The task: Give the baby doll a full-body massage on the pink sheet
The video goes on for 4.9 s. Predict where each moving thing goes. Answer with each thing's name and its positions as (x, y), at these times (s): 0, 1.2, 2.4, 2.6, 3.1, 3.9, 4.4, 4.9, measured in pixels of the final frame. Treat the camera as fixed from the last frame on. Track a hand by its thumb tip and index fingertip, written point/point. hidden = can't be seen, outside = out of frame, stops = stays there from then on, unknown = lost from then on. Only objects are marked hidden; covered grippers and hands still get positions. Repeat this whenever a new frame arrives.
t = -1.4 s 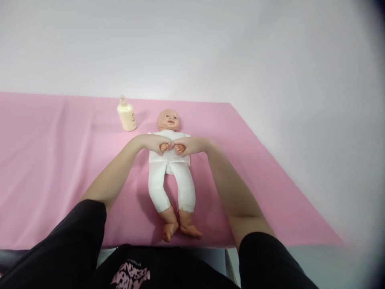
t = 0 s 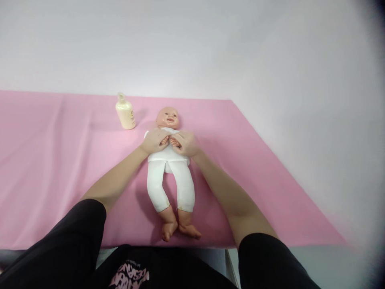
left hand: (169, 141)/(170, 138) (166, 138)/(166, 135) (151, 118)/(145, 110) (159, 126)/(157, 121) (159, 123)/(150, 111) (152, 121)/(144, 112) (168, 142)/(170, 136) (155, 121)/(149, 112)
right hand: (172, 144)/(168, 139) (173, 143)/(170, 133) (194, 119)/(195, 117) (182, 130)/(184, 118) (187, 122)/(191, 116) (190, 121)/(194, 114) (173, 140)/(169, 133) (189, 121)/(190, 114)

